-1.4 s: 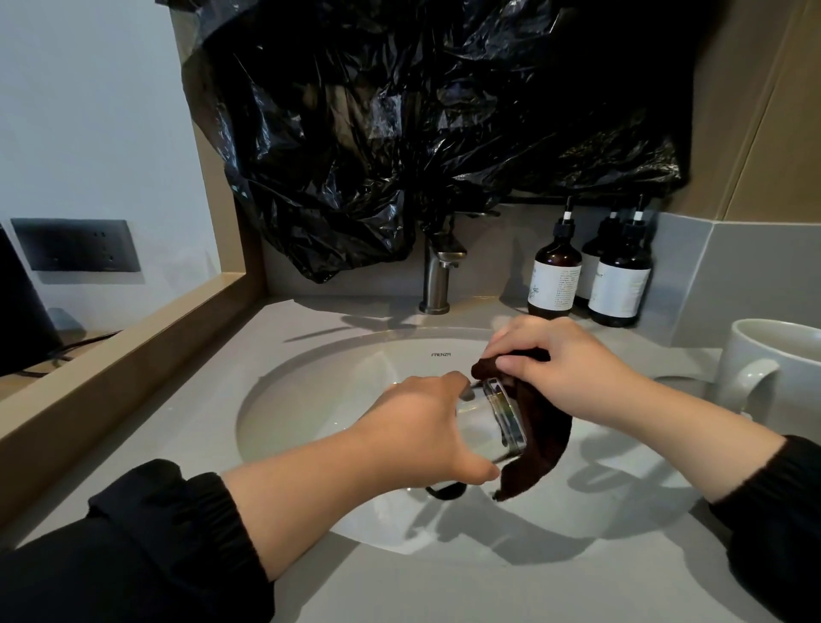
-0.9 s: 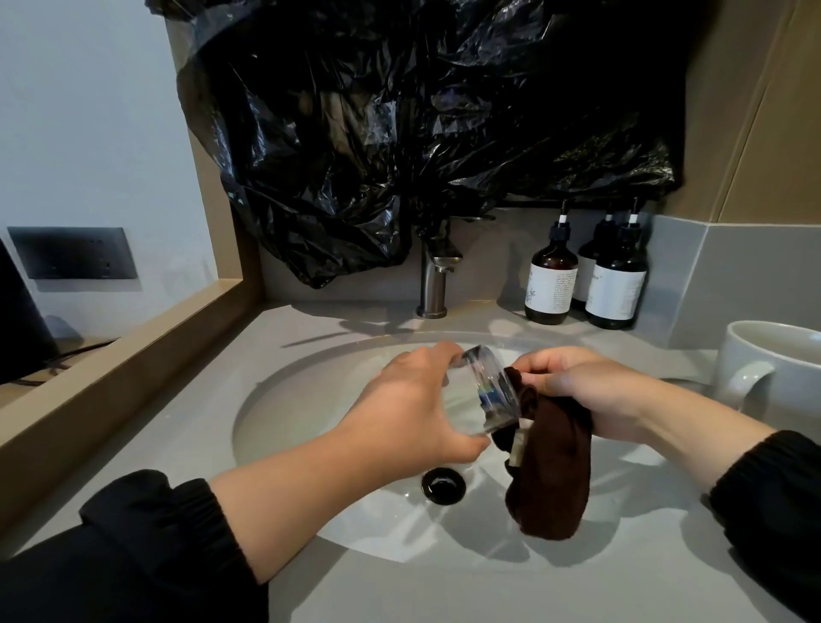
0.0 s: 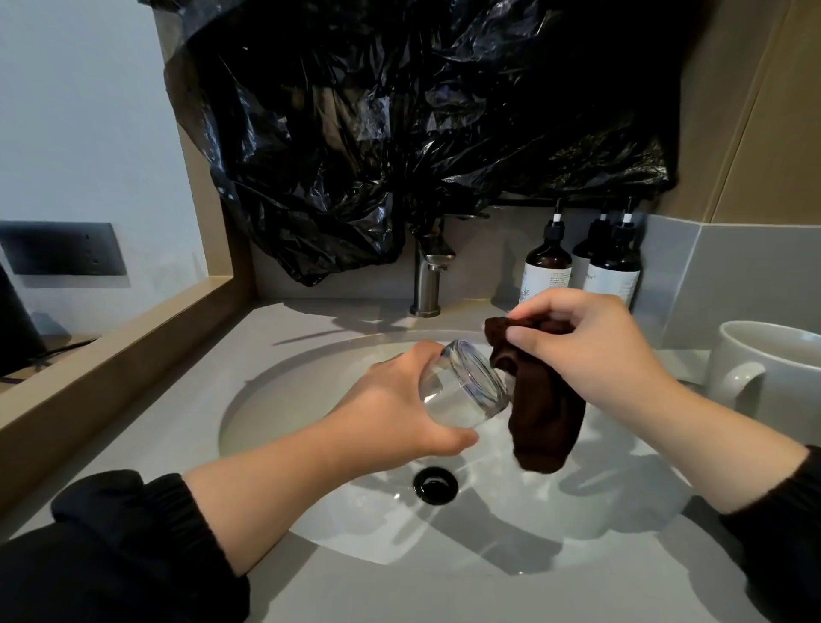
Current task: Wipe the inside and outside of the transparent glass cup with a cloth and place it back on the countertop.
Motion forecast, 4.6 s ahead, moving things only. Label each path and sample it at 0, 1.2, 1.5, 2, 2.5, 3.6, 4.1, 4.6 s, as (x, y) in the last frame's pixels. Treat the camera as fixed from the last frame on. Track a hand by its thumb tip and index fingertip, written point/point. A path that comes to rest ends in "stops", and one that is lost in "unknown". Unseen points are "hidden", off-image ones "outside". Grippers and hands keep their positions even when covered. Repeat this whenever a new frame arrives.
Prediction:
clear glass cup: (462, 385) (470, 395) (462, 388) (451, 399) (418, 356) (460, 379) (443, 380) (460, 398)
dark brown cloth: (541, 401) (565, 440) (560, 434) (569, 440) (520, 474) (599, 442) (492, 438) (514, 490)
left hand: (483, 429)/(457, 344) (488, 443)/(482, 356) (490, 432)/(477, 355) (481, 415)/(470, 373) (421, 321)/(455, 350) (456, 432)/(444, 339) (449, 427)/(440, 335) (451, 439)/(457, 342)
right hand: (501, 329)/(504, 319) (492, 363)/(493, 362) (495, 365)/(493, 367) (506, 360)/(504, 364) (437, 369)/(460, 385) (516, 311)/(534, 347) (490, 417)/(446, 362) (500, 427)/(458, 399)

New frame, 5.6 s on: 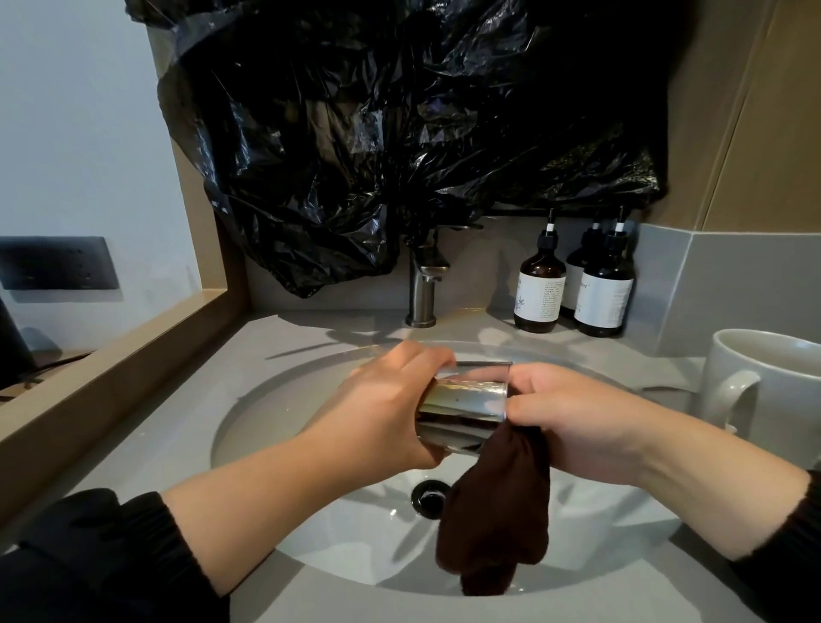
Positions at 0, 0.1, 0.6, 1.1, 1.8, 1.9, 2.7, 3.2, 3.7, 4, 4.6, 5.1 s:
clear glass cup: (463, 406) (459, 404) (444, 395) (447, 426) (453, 453) (451, 435) (448, 397) (459, 414) (432, 446) (433, 422) (433, 403) (445, 424)
dark brown cloth: (500, 504) (505, 504) (510, 478) (512, 510) (525, 530) (522, 505) (485, 471) (521, 473) (506, 477) (499, 455) (503, 457) (512, 451)
left hand: (451, 447)/(460, 353) (445, 444)/(454, 350) (441, 438)/(438, 336) (444, 473)/(450, 392) (446, 499)/(455, 427) (444, 483)/(449, 419) (436, 422)/(435, 329) (477, 411)/(444, 341) (442, 445)/(470, 430) (439, 443)/(456, 416) (440, 422)/(458, 389) (457, 455)/(462, 414)
right hand: (479, 425)/(438, 392) (494, 420)/(445, 391) (504, 417)/(446, 425) (489, 449)/(449, 459) (467, 481)/(423, 480) (460, 467)/(437, 470) (493, 384)/(459, 381) (488, 412)/(476, 391) (467, 441)/(444, 421) (470, 426)/(438, 375) (473, 417)/(448, 386) (494, 405)/(465, 384)

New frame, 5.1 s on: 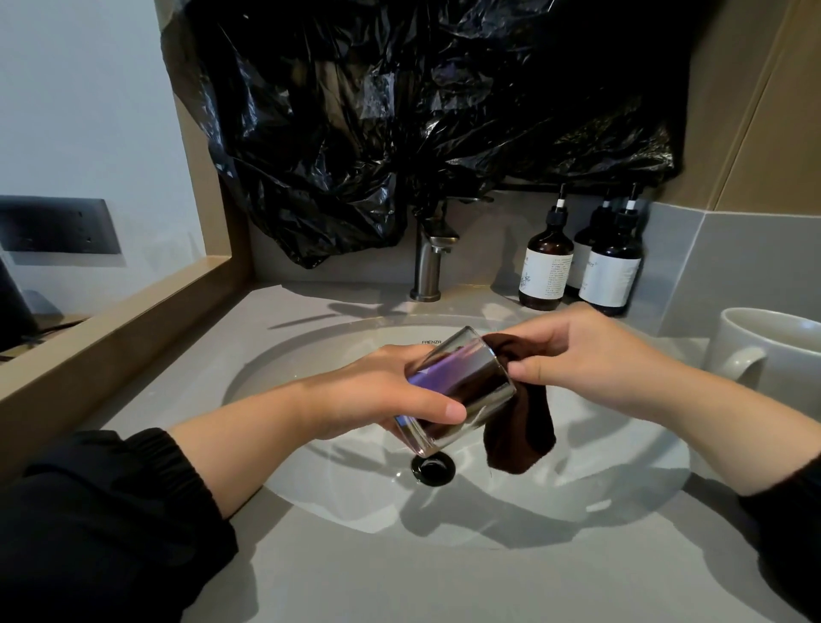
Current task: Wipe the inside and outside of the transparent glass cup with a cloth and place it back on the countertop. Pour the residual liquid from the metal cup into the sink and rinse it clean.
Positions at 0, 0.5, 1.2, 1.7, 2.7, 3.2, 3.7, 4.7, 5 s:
clear glass cup: (453, 390) (463, 416) (457, 420) (448, 414) (457, 357) (489, 359) (662, 255) outside outside
dark brown cloth: (518, 417) (547, 443) (538, 452) (553, 443) (562, 370) (569, 395) (756, 313) outside outside
left hand: (465, 419)/(469, 383) (466, 445)/(466, 413) (455, 450)/(459, 422) (444, 439)/(462, 412) (467, 409)/(452, 306) (499, 418)/(485, 316) (689, 322)/(632, 258) outside outside
right hand: (502, 374)/(474, 351) (505, 409)/(471, 406) (536, 440)/(471, 414) (526, 405)/(486, 391) (537, 316)/(524, 288) (564, 362)/(513, 337) (753, 259)/(729, 211) outside outside

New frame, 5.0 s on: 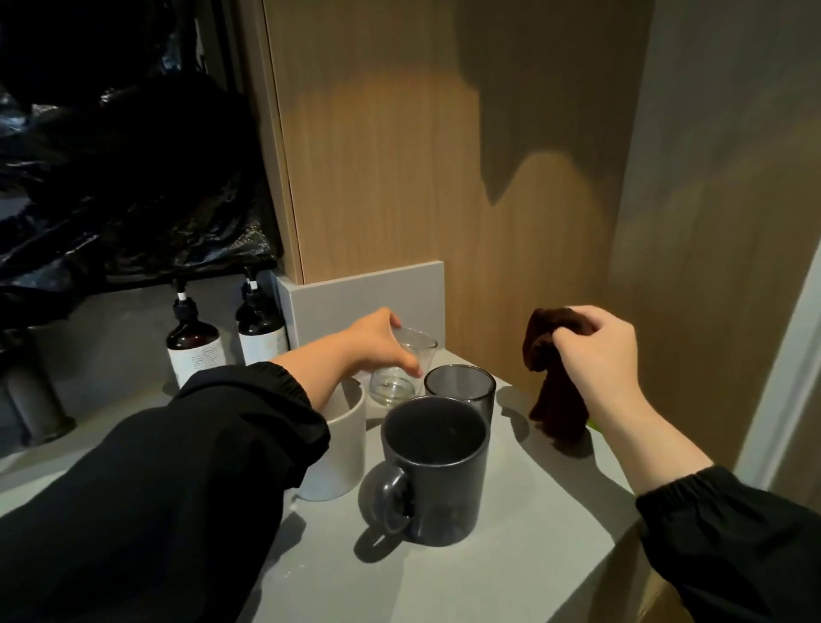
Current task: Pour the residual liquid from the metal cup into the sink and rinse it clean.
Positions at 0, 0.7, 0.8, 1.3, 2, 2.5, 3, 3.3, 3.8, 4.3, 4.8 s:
dark brown cloth: (555, 375) (535, 401) (534, 403) (519, 414) (509, 411) hidden hidden hidden hidden hidden hidden
smoky gray metallic cup: (460, 389) (460, 389) (460, 389) (461, 393) (439, 308) (9, 428) outside outside outside outside outside
left hand: (421, 372)/(400, 328) (421, 379)/(387, 339) (418, 381)/(383, 338) (529, 383)/(487, 354) (463, 287)/(433, 264) (18, 395)/(3, 357) outside outside outside outside outside
right hand: (559, 336)/(547, 315) (543, 378)/(531, 358) (542, 380)/(532, 359) (535, 390)/(526, 384) (507, 382)/(518, 358) (95, 355)/(102, 286) outside outside/(10, 534) (36, 501)/(65, 441) (17, 330)/(43, 310) (26, 320)/(38, 310)

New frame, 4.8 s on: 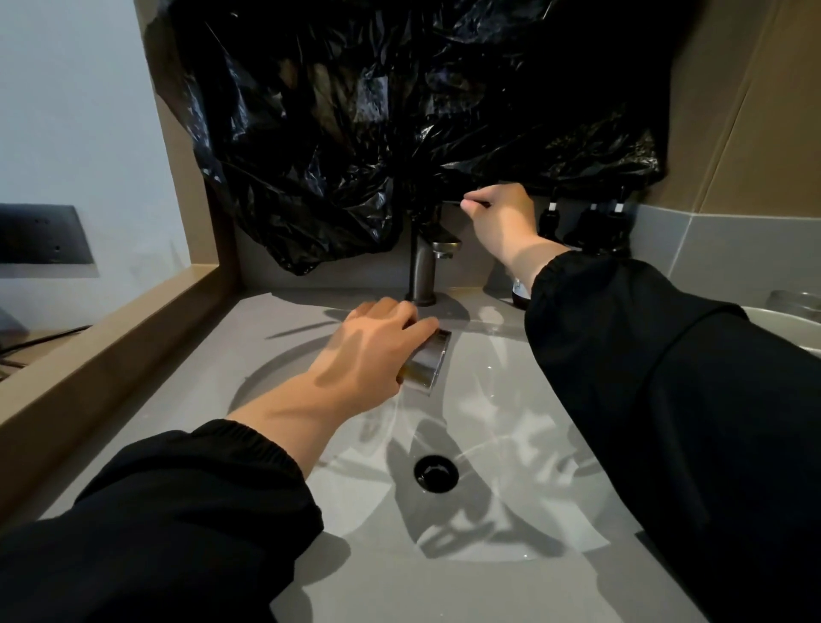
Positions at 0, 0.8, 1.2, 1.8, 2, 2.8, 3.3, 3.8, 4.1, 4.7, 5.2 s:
smoky gray metallic cup: (422, 358) (419, 343) (411, 337) (407, 336) (417, 334) (444, 334) (457, 332) (423, 344) (443, 343) (439, 338) (413, 344)
left hand: (388, 367)/(428, 323) (427, 371)/(414, 316) (424, 357)/(403, 322) (420, 357)/(398, 326) (434, 354)/(405, 309) (440, 333)/(411, 299) (443, 318)/(424, 292) (409, 306)/(409, 323) (442, 320)/(432, 306) (427, 317)/(433, 330) (388, 323)/(405, 345)
right hand: (465, 199)/(463, 193) (467, 199)/(463, 194) (466, 191)/(458, 189) (480, 182)/(489, 165) (486, 266)/(478, 275) (469, 307)/(459, 323) (481, 312)/(457, 339) (444, 314)/(431, 328) (458, 302)/(438, 344) (449, 308)/(455, 313) (411, 328)/(427, 281)

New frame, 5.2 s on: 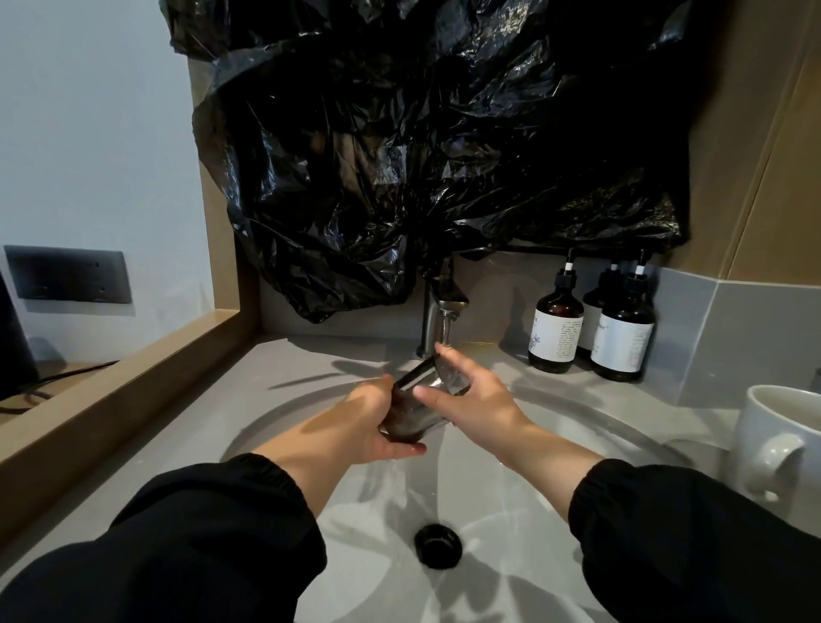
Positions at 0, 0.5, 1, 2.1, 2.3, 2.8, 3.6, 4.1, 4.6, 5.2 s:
smoky gray metallic cup: (421, 399) (430, 393) (443, 389) (449, 386) (441, 389) (451, 393) (456, 392) (459, 379) (437, 382) (453, 378)
left hand: (394, 377)/(411, 401) (411, 376)/(420, 393) (432, 370)/(411, 355) (416, 347)/(421, 366) (422, 355)/(421, 374) (430, 360)/(424, 366) (442, 380)/(428, 358) (447, 380)/(429, 349) (412, 350)/(427, 381) (442, 387)/(427, 363)
right hand: (413, 386)/(435, 337) (435, 364)/(459, 351) (457, 357)/(452, 372) (459, 363)/(456, 371) (451, 365)/(450, 362) (465, 356)/(452, 383) (474, 363)/(452, 396) (479, 356)/(457, 385) (436, 380)/(453, 351) (459, 344)/(456, 360)

